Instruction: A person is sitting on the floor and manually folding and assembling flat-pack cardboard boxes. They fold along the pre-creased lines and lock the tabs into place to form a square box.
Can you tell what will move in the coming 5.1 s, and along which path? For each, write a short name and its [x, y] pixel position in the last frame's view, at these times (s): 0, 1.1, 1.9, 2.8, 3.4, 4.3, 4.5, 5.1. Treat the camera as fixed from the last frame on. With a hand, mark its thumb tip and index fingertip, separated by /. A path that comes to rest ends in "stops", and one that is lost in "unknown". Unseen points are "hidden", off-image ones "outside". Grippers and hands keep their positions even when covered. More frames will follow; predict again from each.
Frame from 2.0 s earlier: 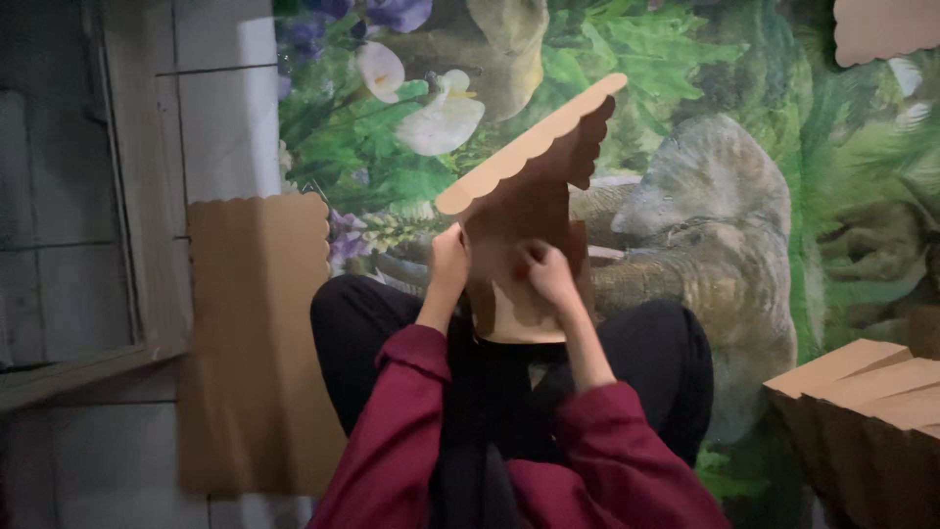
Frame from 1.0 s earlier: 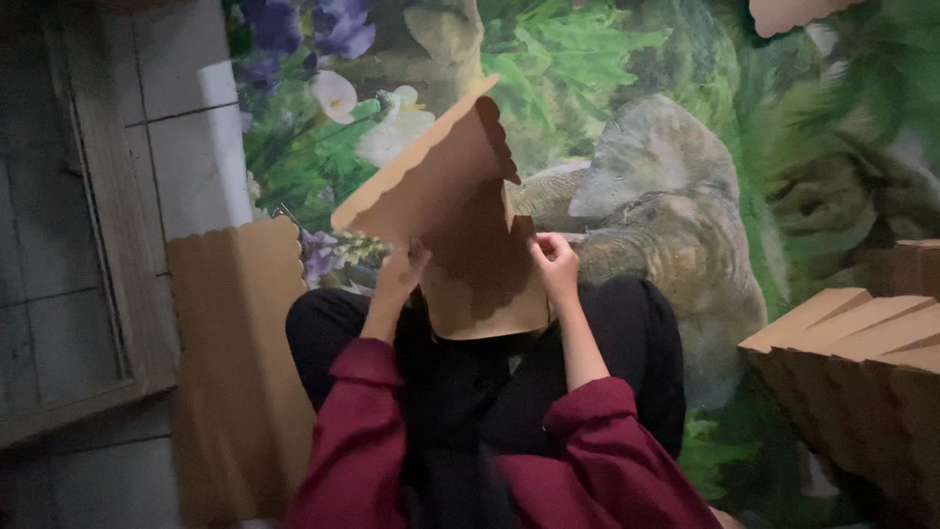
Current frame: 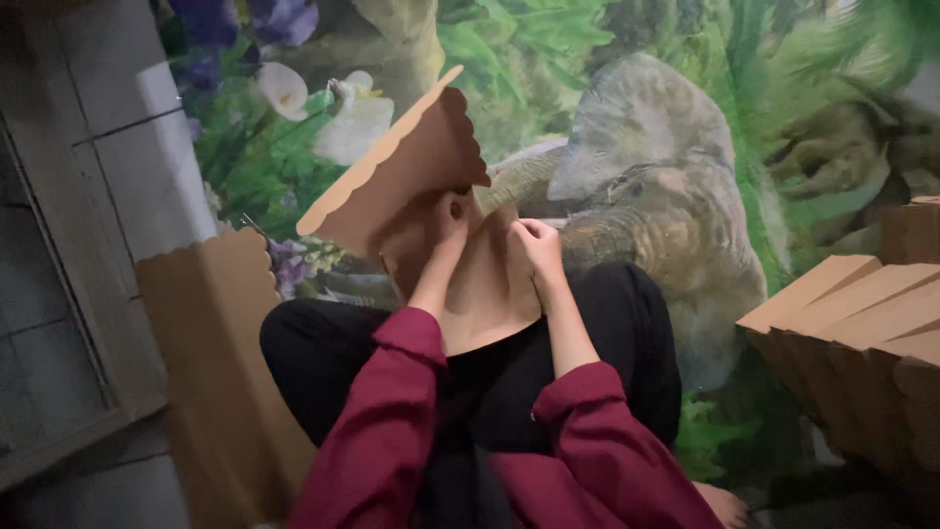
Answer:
brown cardboard box with scalloped lid: [441, 220] [447, 231] [440, 239] [436, 250] [435, 237] [430, 247] stops
left hand: [468, 204]/[462, 204] [491, 216]/[491, 220] [485, 229]/[484, 227] [485, 233]/[482, 232] [486, 235]/[482, 230] [481, 235]/[476, 230] [482, 238]/[476, 238] [482, 227]/[478, 224]
right hand: [513, 225]/[512, 221] [519, 217]/[513, 224] [491, 224]/[494, 227] [495, 224]/[494, 225] [497, 225]/[507, 217] [487, 226]/[495, 216] stops

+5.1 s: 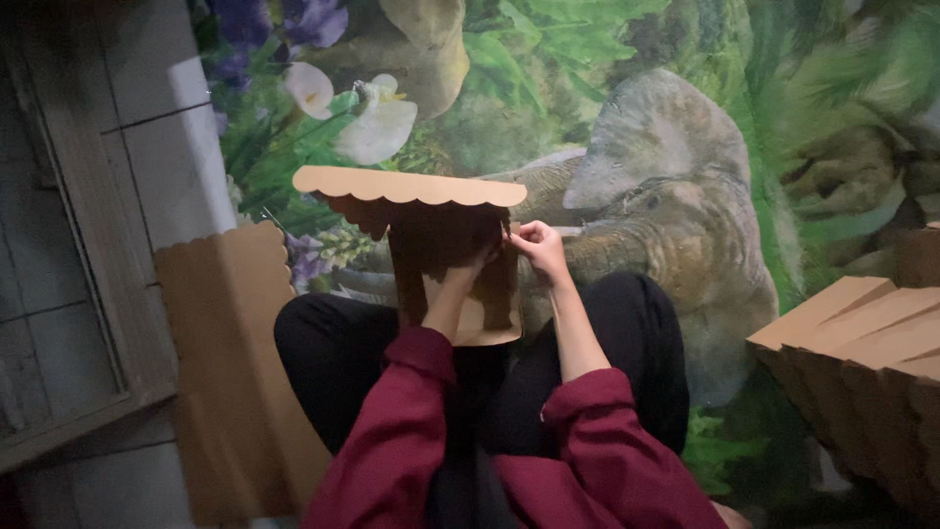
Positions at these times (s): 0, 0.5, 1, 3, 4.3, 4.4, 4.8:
brown cardboard box with scalloped lid: [446, 253] [450, 252] [450, 252] [457, 245] [428, 286] [432, 292] [450, 275]
left hand: [496, 235]/[491, 232] [483, 262]/[477, 244] [459, 243]/[479, 239] [464, 264]/[461, 246] [307, 299]/[294, 277] [315, 296]/[313, 272] [423, 320]/[379, 286]
right hand: [504, 234]/[514, 230] [506, 253]/[521, 236] [500, 227]/[520, 221] [509, 218]/[509, 221] [503, 260]/[494, 245] [503, 292]/[499, 279] [540, 310]/[507, 304]

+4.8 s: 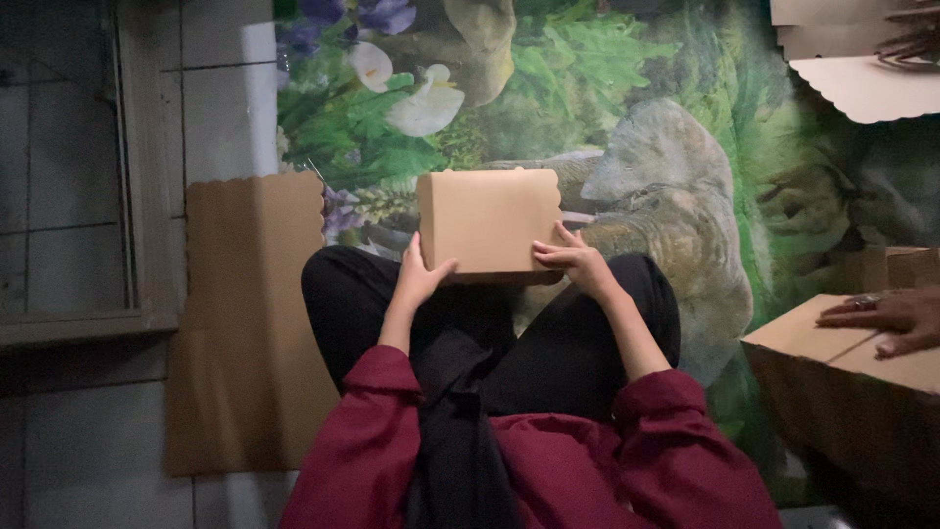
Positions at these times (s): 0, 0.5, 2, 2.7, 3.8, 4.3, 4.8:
brown cardboard box with scalloped lid: [488, 225] [492, 212] [494, 207] [485, 203] [501, 180] [506, 181] [513, 177]
left hand: [458, 262]/[417, 233] [454, 241]/[432, 235] [466, 266]/[455, 255] [451, 258]/[428, 238] [459, 252]/[459, 240] [455, 238]/[456, 236] [473, 235]/[479, 226]
right hand: [562, 266]/[536, 254] [511, 280]/[510, 238] [513, 268]/[518, 259] [543, 219]/[551, 193] [565, 227]/[579, 205] [512, 255]/[507, 254] [496, 246]/[505, 243]

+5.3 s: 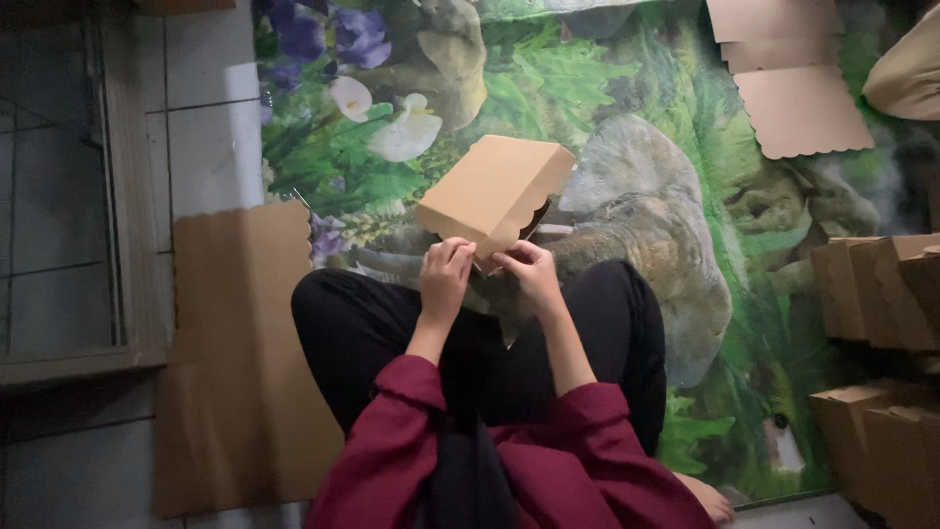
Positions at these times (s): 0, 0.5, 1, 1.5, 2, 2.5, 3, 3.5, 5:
left hand: [471, 253]/[473, 248] [475, 246]/[480, 242] [479, 251]/[477, 248] [487, 258]/[482, 255] [485, 252]/[480, 250] [483, 250]/[478, 250] [485, 250]/[479, 249] [492, 248]/[484, 245] [482, 248]/[482, 250]
right hand: [489, 256]/[497, 253] [506, 246]/[513, 239] [491, 252]/[497, 252] [496, 256]/[503, 257] [494, 255]/[499, 252] [489, 249]/[492, 247] [488, 251]/[492, 247] [498, 249]/[502, 245] [489, 253]/[487, 250]

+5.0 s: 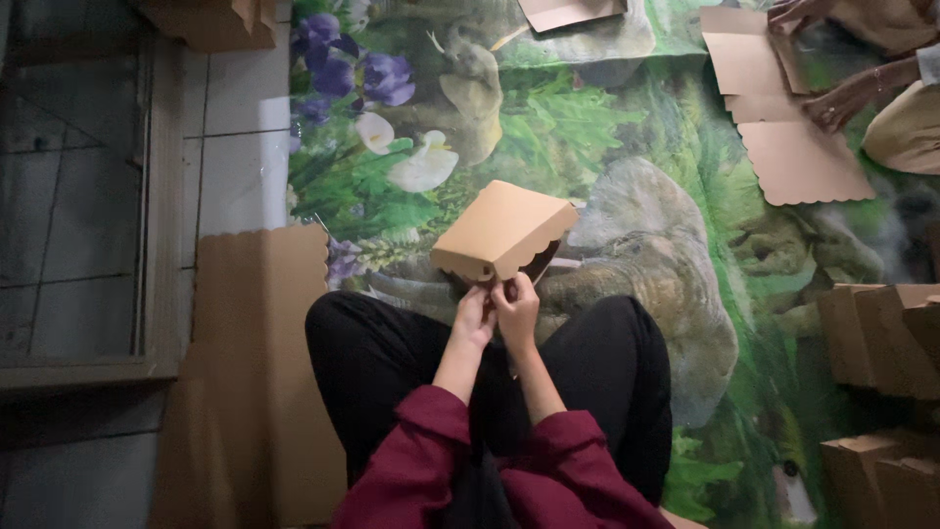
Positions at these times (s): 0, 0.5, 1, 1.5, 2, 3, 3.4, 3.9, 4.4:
brown cardboard box with scalloped lid: [502, 235] [507, 233] [506, 231] [479, 243] [471, 253] [461, 250] stops
left hand: [494, 279]/[493, 280] [476, 271]/[493, 270] [490, 274]/[490, 279] [434, 281]/[430, 278] [395, 271]/[391, 273] [493, 303]/[483, 299] [489, 296]/[480, 291] [493, 298]/[486, 298] [492, 302]/[487, 302]
right hand: [500, 283]/[499, 280] [503, 282]/[502, 279] [503, 289]/[505, 285] [567, 303]/[567, 294] [522, 308]/[518, 304] [516, 290]/[514, 290] [517, 278]/[516, 278] [511, 286]/[514, 285] [505, 292]/[508, 289]

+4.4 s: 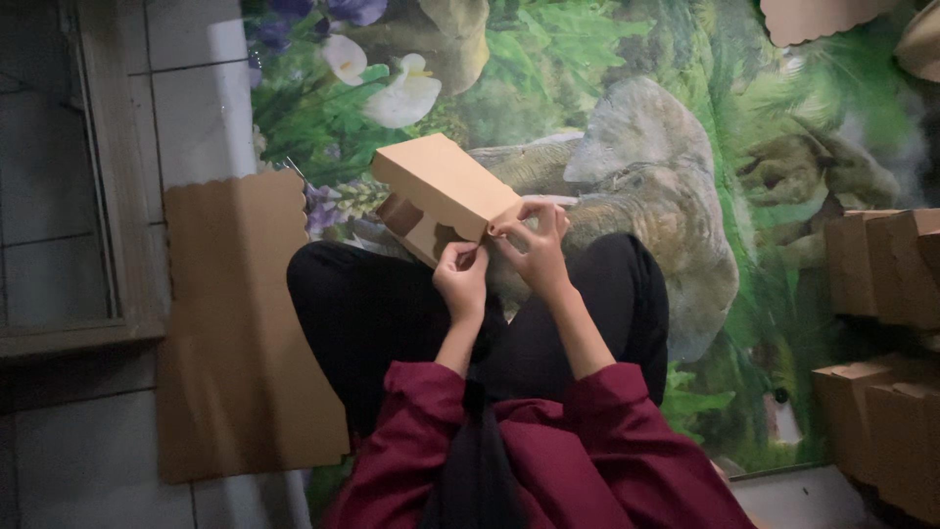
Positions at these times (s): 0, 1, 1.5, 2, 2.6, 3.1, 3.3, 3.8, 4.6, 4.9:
left hand: [483, 247]/[477, 247] [483, 246]/[476, 245] [481, 251]/[474, 246] [478, 260]/[471, 260] [467, 256]/[459, 259] [474, 247]/[467, 250] [478, 247]/[470, 251] [479, 253]/[474, 252] [488, 254]/[484, 256] [481, 249]/[482, 253]
right hand: [495, 236]/[499, 232] [503, 235]/[506, 234] [492, 254]/[497, 253] [486, 247]/[482, 246] [488, 249]/[493, 238] [482, 240]/[489, 238] [484, 240]/[491, 239] [490, 247]/[486, 243] [503, 246]/[492, 245] [493, 259]/[483, 251]

